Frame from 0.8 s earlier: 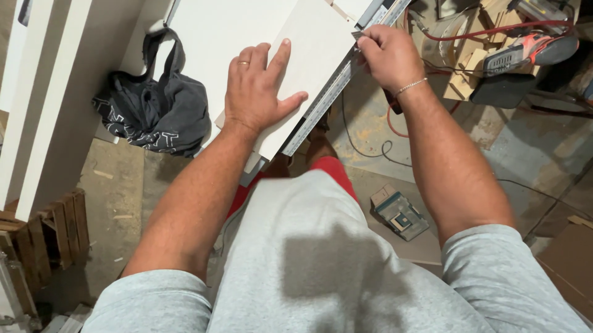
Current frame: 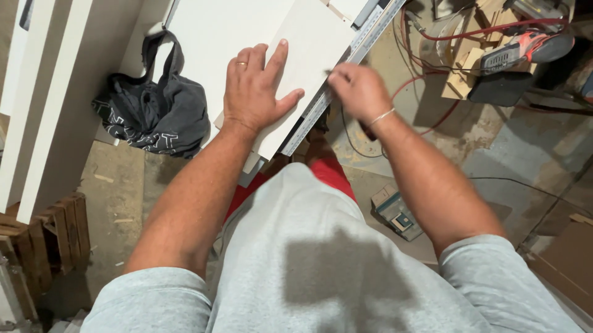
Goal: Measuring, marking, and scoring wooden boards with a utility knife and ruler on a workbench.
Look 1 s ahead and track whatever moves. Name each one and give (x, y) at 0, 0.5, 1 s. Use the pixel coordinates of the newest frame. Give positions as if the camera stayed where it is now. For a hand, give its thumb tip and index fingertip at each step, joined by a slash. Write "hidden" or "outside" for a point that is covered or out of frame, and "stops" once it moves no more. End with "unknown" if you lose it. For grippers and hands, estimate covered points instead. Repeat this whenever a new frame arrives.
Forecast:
utility knife: (348, 103) (346, 103) (330, 127)
right hand: (329, 77)/(327, 87) (331, 75)/(328, 86) (317, 98)/(314, 110)

